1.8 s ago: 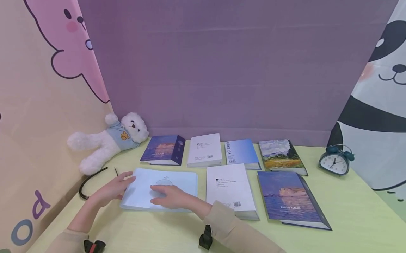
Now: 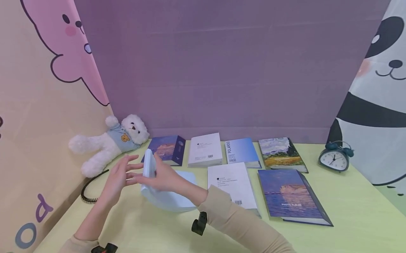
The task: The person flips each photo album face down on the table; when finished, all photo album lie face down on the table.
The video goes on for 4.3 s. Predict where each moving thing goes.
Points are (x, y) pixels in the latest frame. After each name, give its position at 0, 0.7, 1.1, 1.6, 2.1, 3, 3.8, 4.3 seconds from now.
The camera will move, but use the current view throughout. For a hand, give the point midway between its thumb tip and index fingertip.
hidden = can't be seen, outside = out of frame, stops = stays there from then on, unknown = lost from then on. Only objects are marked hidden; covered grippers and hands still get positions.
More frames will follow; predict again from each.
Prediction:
light blue flexible photo album: (162, 192) (171, 186) (170, 176) (165, 168) (169, 180) (168, 186) stops
left hand: (145, 153) (165, 168) (170, 171) (166, 169) (170, 178) (167, 181) (170, 187) (169, 192)
right hand: (155, 162) (170, 156) (177, 147) (188, 146) (199, 160) (203, 179) (203, 184) (203, 183)

